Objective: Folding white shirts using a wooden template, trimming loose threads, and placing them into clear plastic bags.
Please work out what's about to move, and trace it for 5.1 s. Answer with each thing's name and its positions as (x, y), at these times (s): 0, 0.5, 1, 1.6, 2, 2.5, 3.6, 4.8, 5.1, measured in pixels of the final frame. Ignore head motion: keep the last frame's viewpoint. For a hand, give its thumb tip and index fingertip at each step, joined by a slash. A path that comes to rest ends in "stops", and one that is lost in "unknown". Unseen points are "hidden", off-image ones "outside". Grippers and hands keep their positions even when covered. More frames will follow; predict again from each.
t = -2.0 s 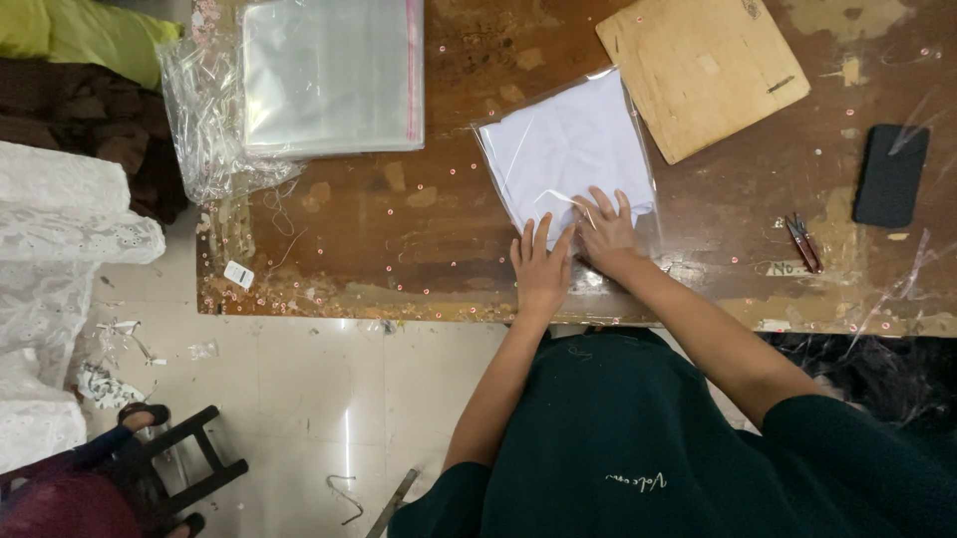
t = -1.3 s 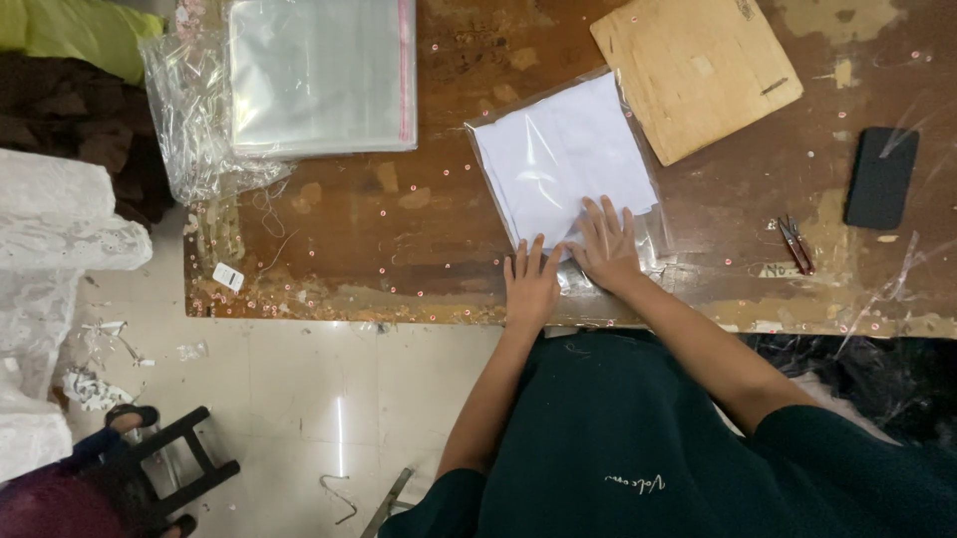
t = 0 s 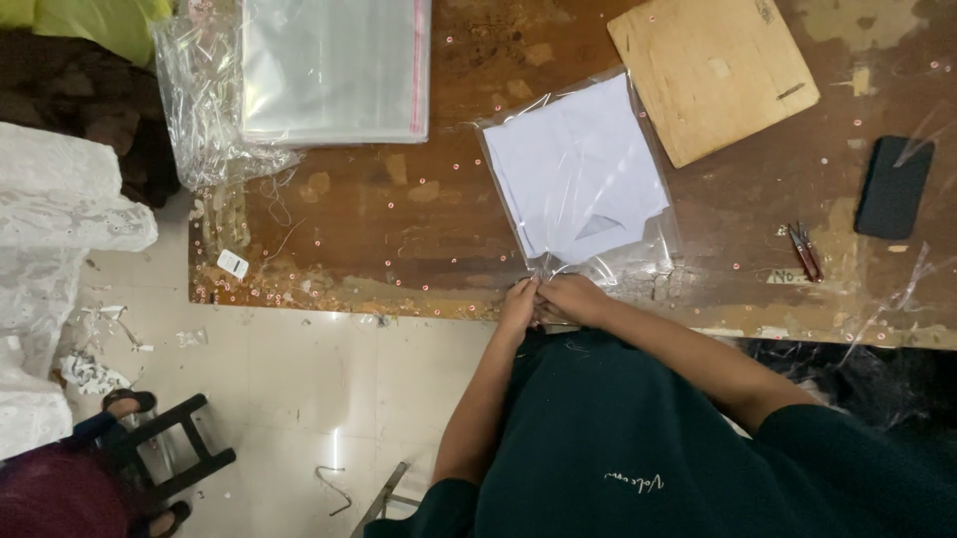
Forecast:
white shirt: (576, 170) (577, 174) (573, 168) (573, 170) (569, 175) (575, 186) (571, 191) hidden hidden
left hand: (542, 278)/(546, 284) (549, 282)/(555, 290) (508, 269)/(522, 282) (513, 297)/(521, 285) (513, 282)/(507, 281) (513, 258)/(509, 261) (532, 292)/(526, 258) (552, 309)/(553, 301) (597, 299)/(600, 283)
right hand: (547, 308)/(544, 298) (556, 311)/(558, 304) (928, 294)/(917, 288) (663, 271)/(651, 259) (664, 258)/(664, 259) (665, 247)/(666, 250) (634, 281)/(643, 240) unknown

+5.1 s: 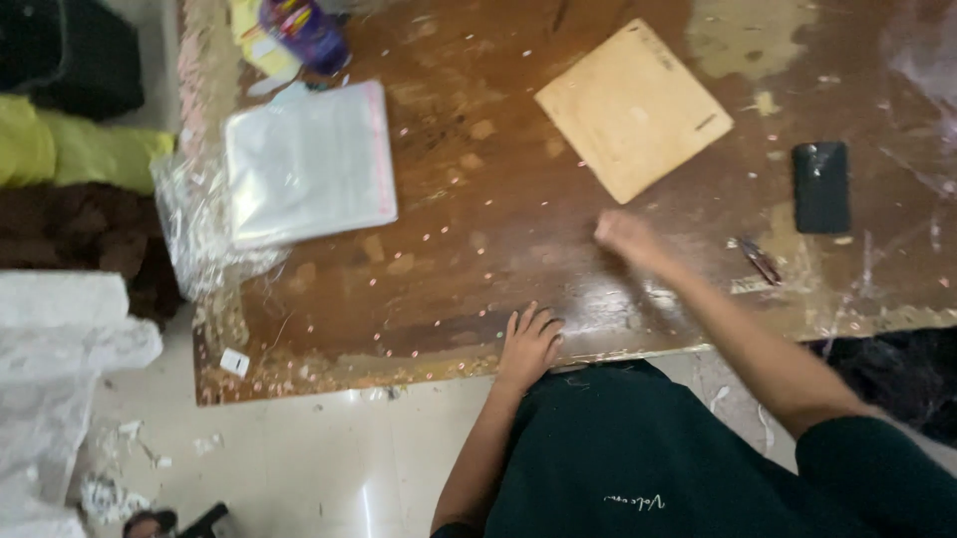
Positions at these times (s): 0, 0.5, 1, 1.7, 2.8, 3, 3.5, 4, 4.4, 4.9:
white shirt: hidden hidden hidden outside outside outside outside outside outside (503, 431)
left hand: (561, 339)/(562, 324) (631, 359)/(638, 327) (628, 470)/(659, 459) outside outside outside outside outside (506, 487)/(508, 476) (398, 406)/(405, 398)
right hand: (594, 229)/(599, 222) (630, 358)/(638, 326) (630, 473)/(659, 455) outside outside outside outside outside outside (620, 378)/(622, 384)

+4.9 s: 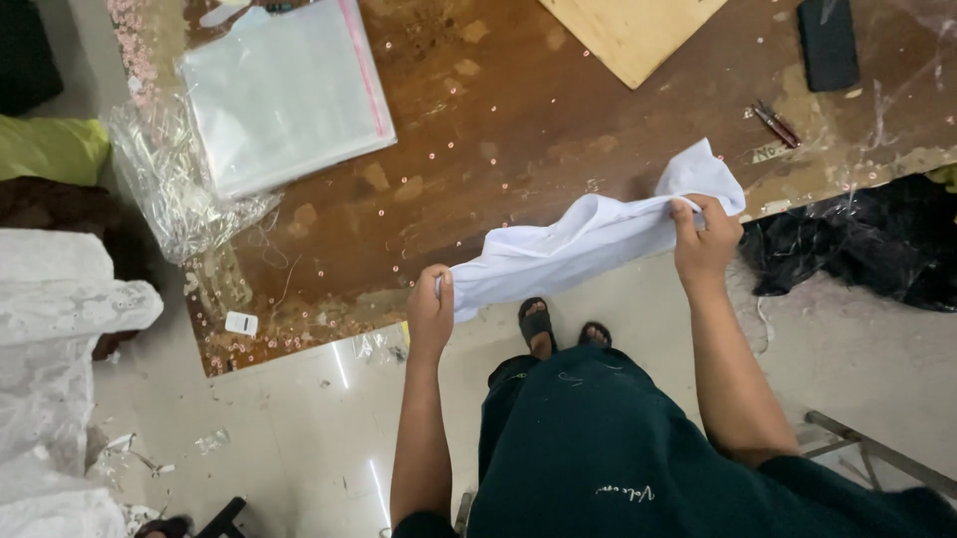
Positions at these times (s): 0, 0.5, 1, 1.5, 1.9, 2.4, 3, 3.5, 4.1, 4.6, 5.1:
wooden folding board: (634, 27) (634, 27) (634, 27) (634, 27) (634, 27) (634, 27) outside outside (522, 148) (507, 171) (502, 176)
white shirt: (583, 242) (771, 127) (566, 156) (603, 142) (598, 115) (594, 99) (594, 75) (603, 93) (617, 121) stops
left hand: (448, 274)/(451, 271) (580, 247)/(581, 246) (493, 287)/(481, 286) (530, 224)/(527, 193) (523, 167)/(510, 145) (521, 157)/(509, 128) (520, 147)/(508, 119) (522, 154)/(509, 127) (437, 199)/(438, 194) (447, 222)/(439, 217) (449, 220)/(434, 218)
right hand: (680, 196)/(681, 204) (772, 16)/(793, 13) (560, 184)/(550, 154) (627, 199)/(635, 172) (623, 162)/(630, 137) (633, 144)/(641, 119) outside outside (564, 75)/(571, 68) (548, 214)/(538, 188) (561, 213)/(546, 185)

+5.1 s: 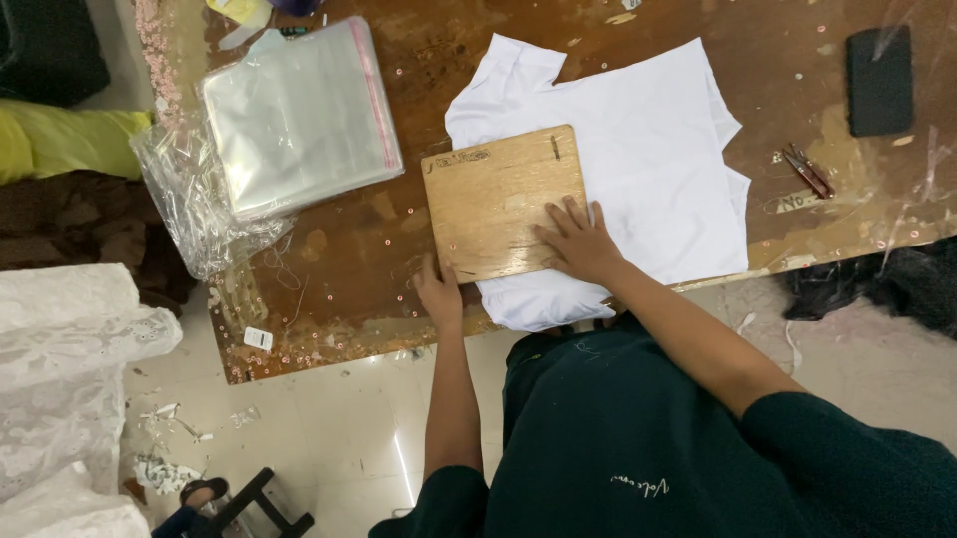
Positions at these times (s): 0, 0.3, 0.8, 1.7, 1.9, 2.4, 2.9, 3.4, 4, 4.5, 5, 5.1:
wooden folding board: (505, 203) (497, 203) (497, 203) (497, 203) (497, 203) (497, 203) (497, 203) (497, 203) (497, 203) (497, 203) (455, 218) (456, 213)
white shirt: (613, 179) (613, 179) (620, 181) (625, 142) (610, 122) (595, 131) (590, 166) (605, 185) (592, 187) (521, 198) (497, 211) (500, 216)
left hand: (440, 263)/(427, 258) (465, 328)/(471, 336) (545, 311)/(530, 310) (555, 253)/(558, 226) (551, 238)/(549, 216) (491, 61)/(467, 51) (496, 196)/(500, 195) (526, 233)/(530, 211) (721, 223)/(723, 206) (515, 257)/(514, 254) (475, 274)/(471, 286) (465, 268)/(460, 277)
right hand: (552, 262)/(539, 232) (693, 240)/(704, 219) (737, 253)/(746, 262) (676, 227)/(690, 198) (691, 204)/(716, 178) (656, 46)/(656, 28) (693, 129)/(694, 126) (695, 141)/(714, 118) (702, 111)/(698, 90) (492, 135)/(487, 130) (480, 165)/(467, 146) (490, 165)/(489, 143)

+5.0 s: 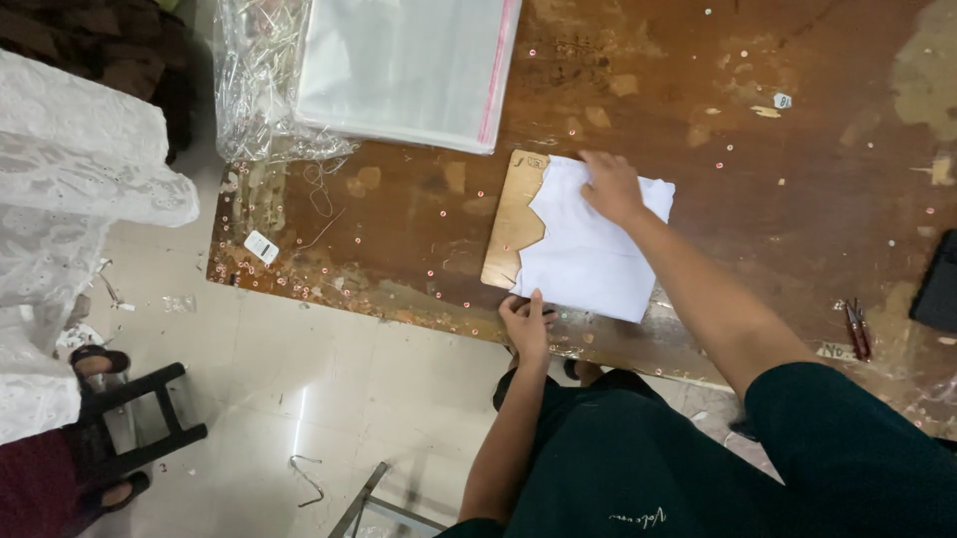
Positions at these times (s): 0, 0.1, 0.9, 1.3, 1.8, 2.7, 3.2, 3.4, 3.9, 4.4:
wooden folding board: (516, 218) (520, 215) (652, 333) (656, 340) (669, 312) (823, 280) (814, 147) stops
white shirt: (591, 242) (589, 248) (612, 259) (627, 259) (623, 234) (628, 255) (638, 265) (617, 259) (650, 259) (648, 229)
left hand: (535, 291)/(520, 298) (528, 281)/(514, 285) (562, 358)/(577, 343) (577, 274)/(590, 257) (614, 224)/(622, 210) (655, 325)/(663, 294) (594, 318)/(564, 301) (607, 323)/(566, 317) (625, 290)/(596, 252) (595, 193)/(595, 190)
right hand: (583, 186)/(579, 162) (592, 190)/(597, 168) (702, 277)/(702, 280) (678, 352)/(666, 352) (660, 329)/(657, 337) (857, 365)/(862, 360) (774, 236)/(797, 235) (677, 247)/(690, 235) (698, 266)/(713, 235) (654, 234)/(662, 237)

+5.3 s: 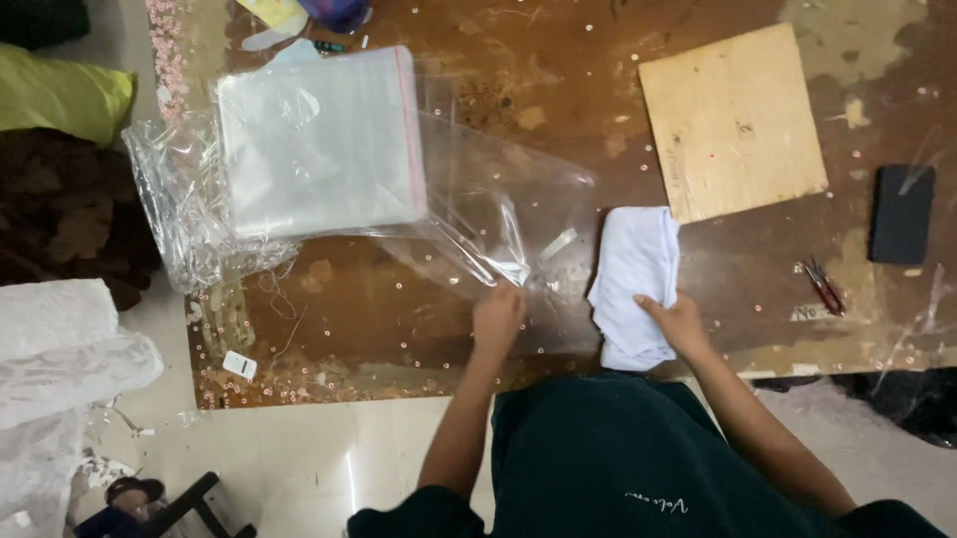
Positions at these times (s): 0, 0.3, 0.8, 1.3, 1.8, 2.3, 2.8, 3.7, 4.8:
white shirt: (636, 287) (688, 320) (722, 357) (663, 368) (607, 309) (600, 281) (605, 294) (600, 288) (602, 229)
clear plastic bag: (486, 209) (539, 271) (554, 280) (582, 268) (579, 274) (618, 317) (611, 308) (602, 299) (606, 254)
left hand: (521, 290)/(514, 292) (581, 354)/(575, 354) (630, 351)/(631, 319) (638, 311)/(656, 304) (669, 382)/(689, 362) (706, 458)/(728, 427) (580, 369)/(577, 350) (569, 346)/(544, 331) (561, 360)/(547, 341)
right hand: (636, 295)/(648, 301) (685, 330)/(697, 343) (719, 376)/(731, 388) (691, 404)/(689, 387) (645, 362)/(651, 352) (594, 315)/(608, 301) (587, 366)/(584, 331) (626, 346)/(635, 311) (653, 356)/(670, 334)

